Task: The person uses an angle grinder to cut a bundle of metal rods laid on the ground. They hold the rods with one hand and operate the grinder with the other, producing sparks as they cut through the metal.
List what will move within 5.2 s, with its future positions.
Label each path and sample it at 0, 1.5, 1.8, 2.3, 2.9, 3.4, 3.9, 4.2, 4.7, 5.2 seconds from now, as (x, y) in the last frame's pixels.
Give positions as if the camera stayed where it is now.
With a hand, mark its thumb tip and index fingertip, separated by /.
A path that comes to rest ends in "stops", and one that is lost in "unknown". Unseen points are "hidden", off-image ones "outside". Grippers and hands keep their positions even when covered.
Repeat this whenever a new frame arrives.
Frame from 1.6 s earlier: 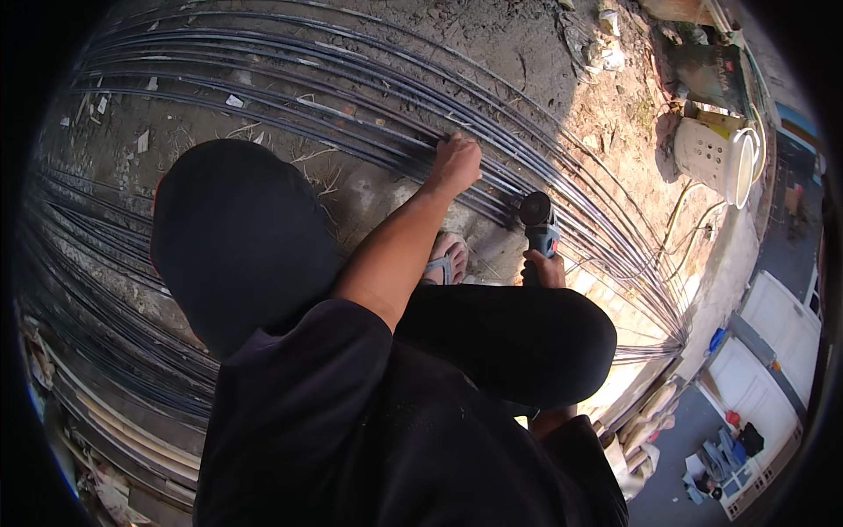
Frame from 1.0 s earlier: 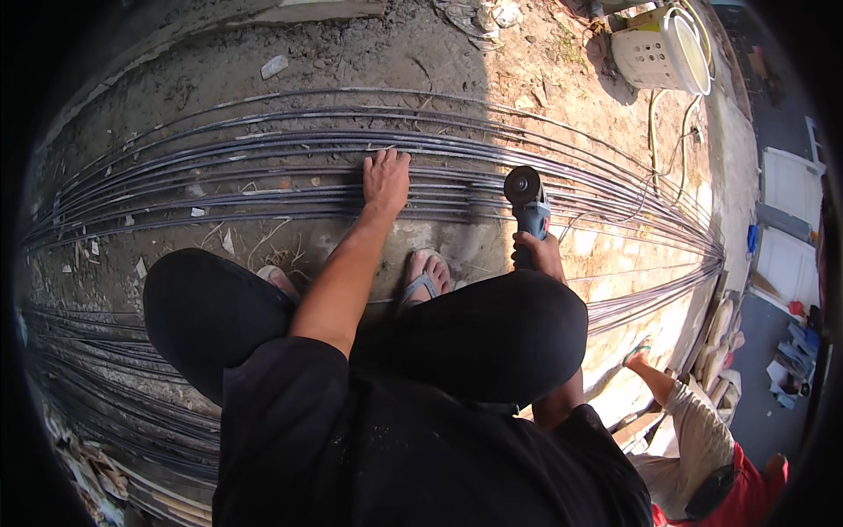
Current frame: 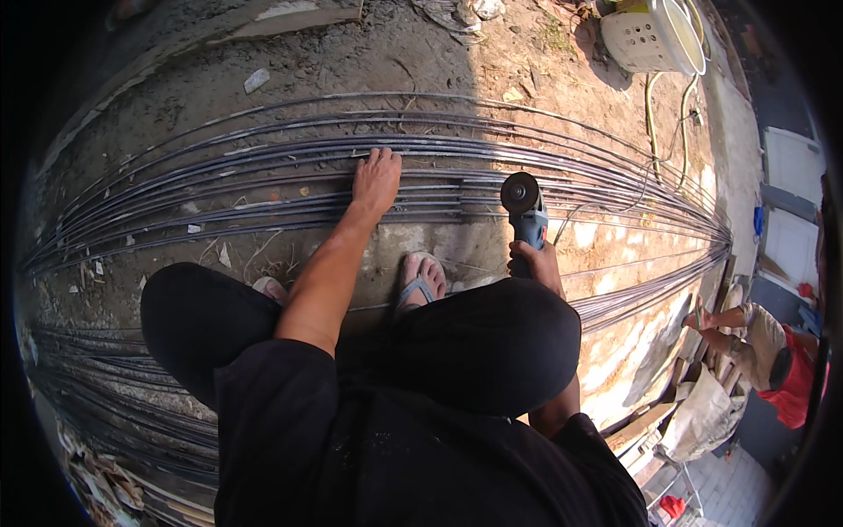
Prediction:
blue angle grinder: (526, 221) (528, 224) (519, 225) (499, 217) (496, 214) (502, 203) (500, 206) (506, 199) stops
bundle of long metal rods: (379, 171) (379, 177) (378, 179) (381, 184) (383, 186) (395, 185) (397, 182) (400, 181) (399, 181) (394, 184)
left hand: (391, 173)/(392, 164) (409, 182)/(387, 177) (411, 194)/(389, 189) (408, 198)/(396, 186) (411, 198)/(398, 192) (418, 195)/(409, 187) (416, 191)/(409, 188) (419, 190)/(416, 185) (419, 193)/(409, 184) (416, 194)/(406, 186)
right hand: (516, 244)/(518, 248) (514, 246)/(515, 251) (508, 248)/(512, 250) (490, 244)/(497, 244) (491, 239)/(500, 242) (498, 227)/(506, 228) (499, 225)/(506, 220) (503, 227)/(509, 230) stops

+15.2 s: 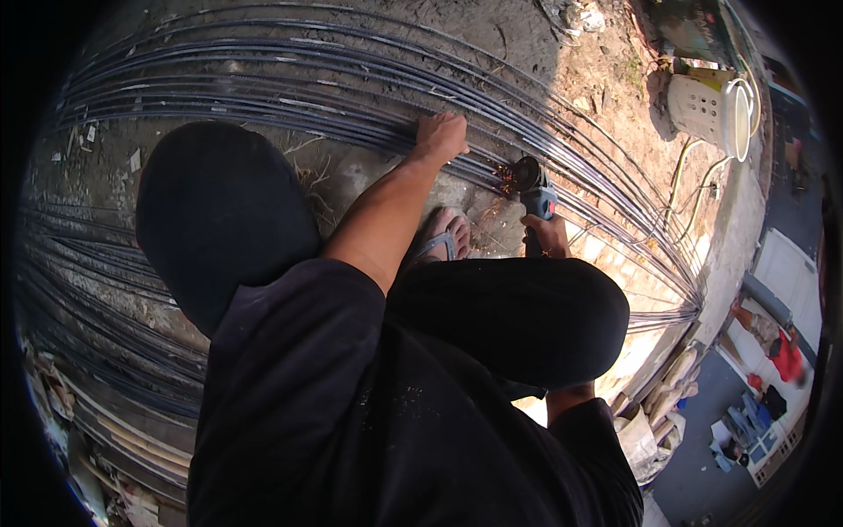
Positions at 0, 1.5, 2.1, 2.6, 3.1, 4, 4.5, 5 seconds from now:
blue angle grinder: (536, 199) (536, 197) (535, 196) (567, 216) (539, 187) (541, 186) (538, 192) (543, 187)
left hand: (465, 148)/(455, 132) (464, 148)/(453, 131) (465, 149)/(455, 132) (490, 116)/(473, 108) (474, 138)/(459, 134) (475, 138)/(463, 134) stops
right hand: (526, 219)/(531, 226) (524, 216)/(527, 223) (524, 215)/(529, 223) (551, 230)/(549, 235) (527, 203)/(531, 206) (528, 205)/(532, 210) (525, 209)/(528, 214) (531, 204)/(534, 210)

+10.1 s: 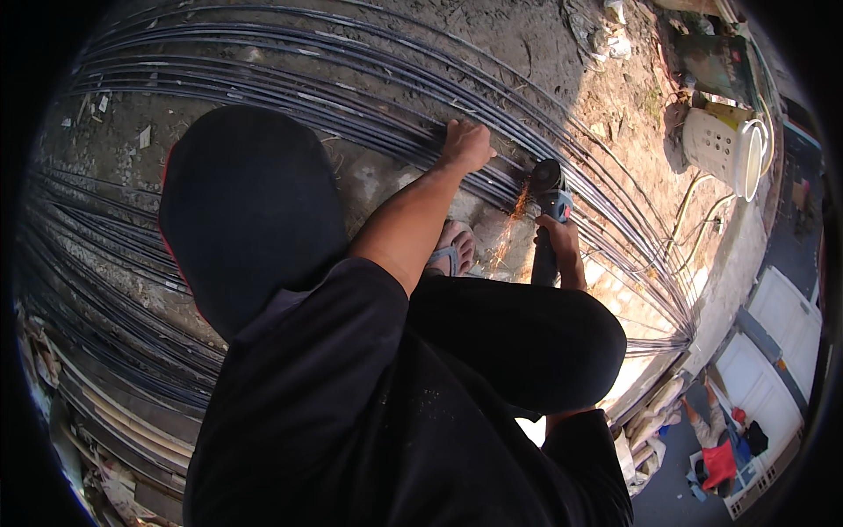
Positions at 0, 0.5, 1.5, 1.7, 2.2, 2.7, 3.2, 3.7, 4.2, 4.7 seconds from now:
blue angle grinder: (552, 203) (550, 209) (553, 215) (569, 232) (566, 241) (578, 250) (585, 271) (587, 271) (559, 196) (553, 194)
bundle of long metal rods: (468, 142) (468, 142) (468, 142) (465, 124) (461, 107) (440, 133) (476, 118) (481, 114) (473, 104) (473, 114)
left hand: (493, 153)/(481, 150) (492, 152)/(481, 150) (497, 146)/(482, 146) (485, 129)/(487, 119) (478, 128)/(489, 99) (472, 148)/(460, 139) (492, 138)/(502, 112) (495, 128)/(493, 115) (495, 118)/(481, 110) (484, 134)/(486, 114)
right hand: (540, 218)/(542, 225) (537, 225)/(540, 232) (541, 228)/(540, 236) (554, 244)/(549, 251) (550, 253)/(546, 256) (563, 258)/(556, 260) (566, 277)/(559, 281) (565, 280)/(560, 285) (543, 210)/(543, 217) (541, 208)/(544, 212)

